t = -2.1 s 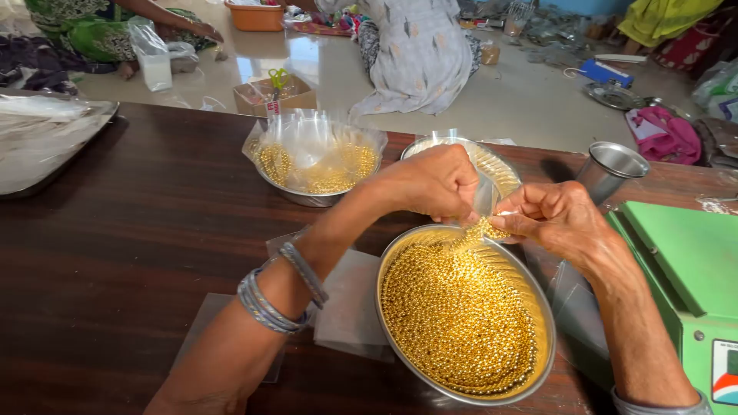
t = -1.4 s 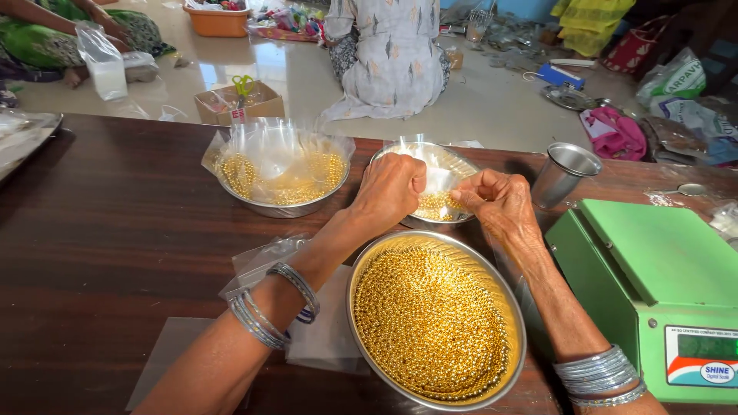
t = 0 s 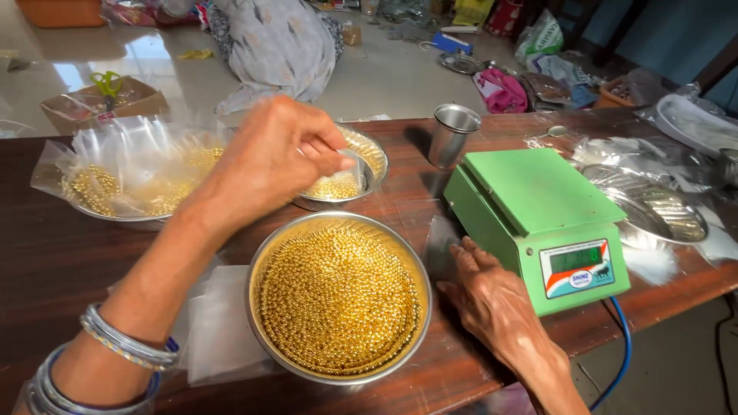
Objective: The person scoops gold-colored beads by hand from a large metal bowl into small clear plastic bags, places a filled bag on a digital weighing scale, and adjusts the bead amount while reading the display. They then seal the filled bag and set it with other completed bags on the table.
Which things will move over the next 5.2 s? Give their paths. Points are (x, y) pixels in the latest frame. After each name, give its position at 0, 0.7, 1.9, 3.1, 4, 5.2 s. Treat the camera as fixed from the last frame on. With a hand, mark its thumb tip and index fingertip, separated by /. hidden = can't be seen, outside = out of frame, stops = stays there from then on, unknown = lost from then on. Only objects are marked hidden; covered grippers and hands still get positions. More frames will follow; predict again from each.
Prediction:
small clear plastic bag of gold beads: (443, 246) (408, 218) (370, 191) (389, 215) (380, 241) (330, 268)
left hand: (348, 162)/(336, 154) (388, 195)/(398, 179) (349, 155)/(345, 159) (391, 252)/(360, 229) (359, 264)/(367, 229) (328, 256)/(323, 240)
right hand: (455, 288)/(457, 253) (429, 199)/(427, 177) (397, 234)/(381, 224) (392, 222)/(403, 239) (380, 315)/(364, 276) (340, 351)/(330, 282)

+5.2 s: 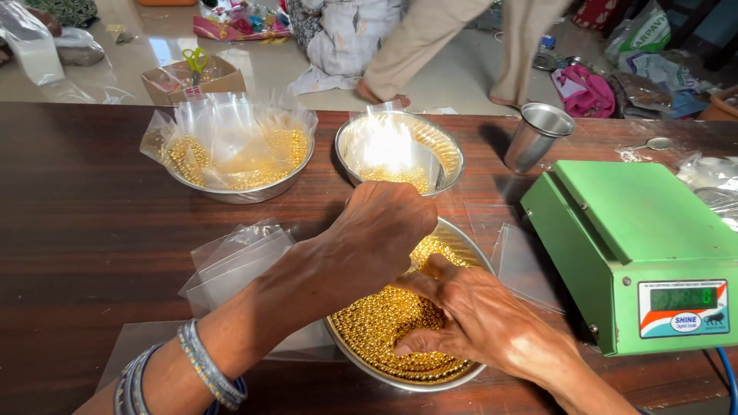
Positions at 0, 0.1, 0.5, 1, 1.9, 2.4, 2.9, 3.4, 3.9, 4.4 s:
small clear plastic bag of gold beads: (406, 265) (404, 265) (405, 265) (396, 271) (401, 267) (404, 270) (403, 268) (402, 256) (433, 253) (420, 257)
left hand: (404, 252)/(402, 235) (401, 252)/(402, 237) (401, 249)/(406, 238) (413, 253)/(405, 240) (395, 244)/(392, 226) (399, 248)/(398, 235) (411, 259)/(399, 236) (401, 261)/(420, 241) (428, 266)/(436, 234) (428, 250)/(407, 247)
right hand: (405, 353)/(398, 278) (393, 345)/(385, 287) (447, 251)/(432, 260) (426, 246)/(419, 242) (412, 359)/(405, 291) (431, 315)/(419, 313) (423, 234)/(430, 238) (466, 269)/(481, 232) (470, 250)/(471, 250) (456, 264)/(457, 268)

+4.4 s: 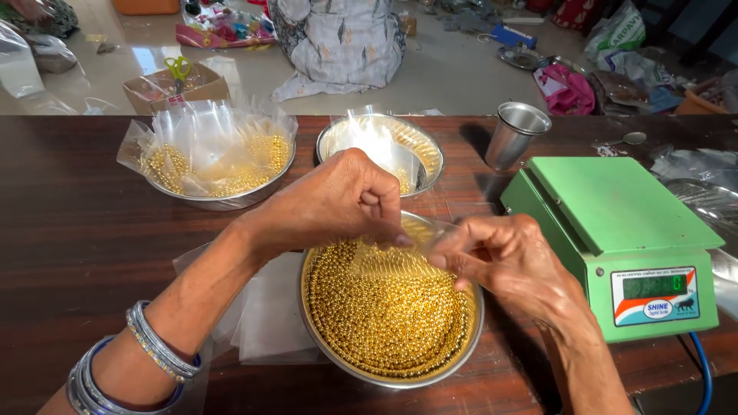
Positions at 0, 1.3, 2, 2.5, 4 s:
small clear plastic bag of gold beads: (401, 254) (472, 265) (622, 154) (608, 181) (673, 187)
left hand: (407, 245)/(387, 243) (444, 260)/(430, 258) (587, 154)/(573, 160) (583, 196)/(565, 186) (468, 198)/(472, 175)
right hand: (437, 259)/(438, 263) (491, 278)/(491, 264) (661, 161)/(661, 149) (668, 201)/(629, 176) (599, 340)/(577, 327)

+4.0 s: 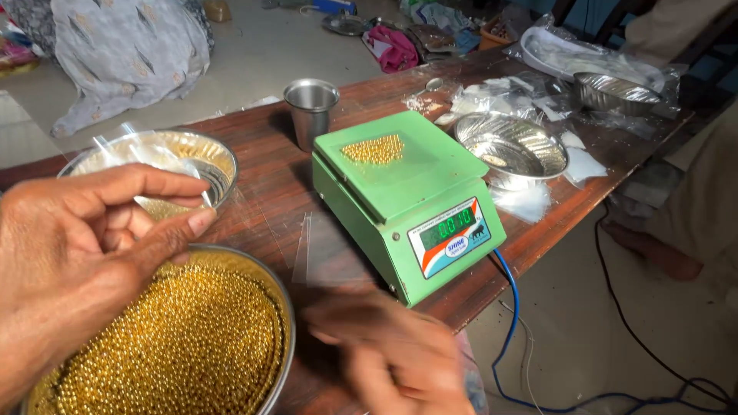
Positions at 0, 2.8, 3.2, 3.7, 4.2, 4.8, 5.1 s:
small clear plastic bag of gold beads: (381, 154) (375, 148) (377, 148) (376, 151) (375, 141) (214, 222) (138, 299)
left hand: (201, 224)/(206, 193) (329, 209)/(342, 188) (337, 143)/(340, 145) (333, 135)/(339, 139) (344, 157)/(380, 128) (190, 183)/(190, 191) (127, 281)/(154, 267)

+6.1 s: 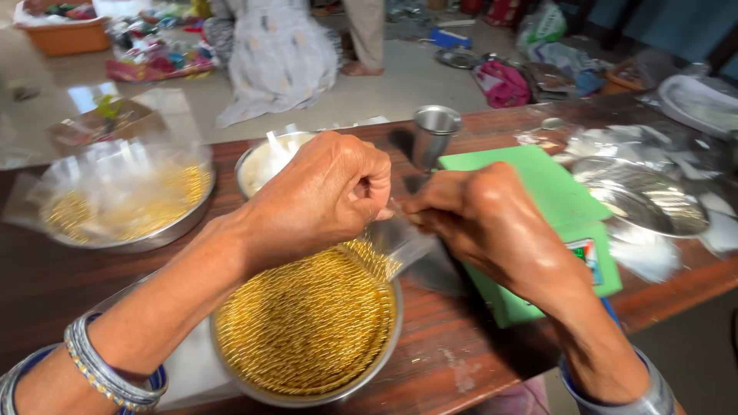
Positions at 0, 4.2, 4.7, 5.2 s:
small clear plastic bag of gold beads: (386, 248) (531, 170) stops
left hand: (379, 196)/(363, 207) outside unknown
right hand: (430, 217)/(422, 205) outside (520, 412)/(509, 407) (434, 278)/(429, 263)

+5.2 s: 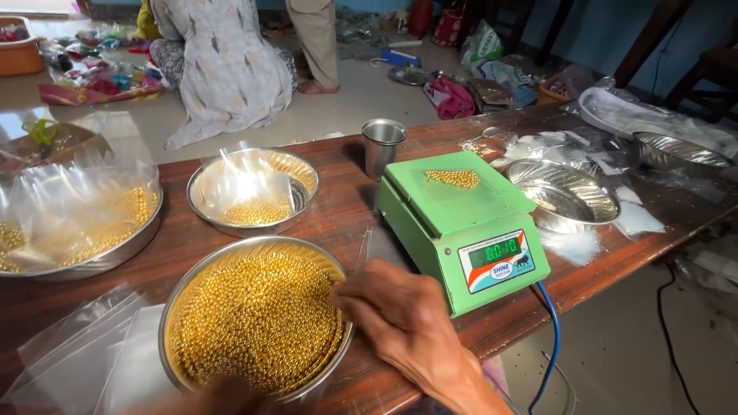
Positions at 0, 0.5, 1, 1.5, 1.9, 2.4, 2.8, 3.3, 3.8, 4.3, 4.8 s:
small clear plastic bag of gold beads: (454, 182) (454, 182) (448, 190) (447, 190) (436, 185) (415, 175) (310, 175) (280, 189) (274, 199) (264, 203) (264, 203)
left hand: outside/(257, 404) (421, 210)/(439, 183) (408, 220)/(437, 196) (409, 214)/(424, 200) (383, 206)/(413, 179) (403, 143)/(400, 143) (276, 152)/(279, 157) (253, 171)/(252, 181) (249, 182)/(236, 189) (255, 182)/(245, 164) outside
right hand: (345, 308)/(339, 294) (510, 351)/(510, 354) (500, 186)/(501, 176) (499, 191)/(492, 186) (487, 198)/(477, 185) (556, 233)/(528, 201) (516, 239)/(500, 207) (505, 211)/(512, 210) (317, 319)/(313, 320) (327, 275)/(296, 290) (266, 275)/(271, 278)

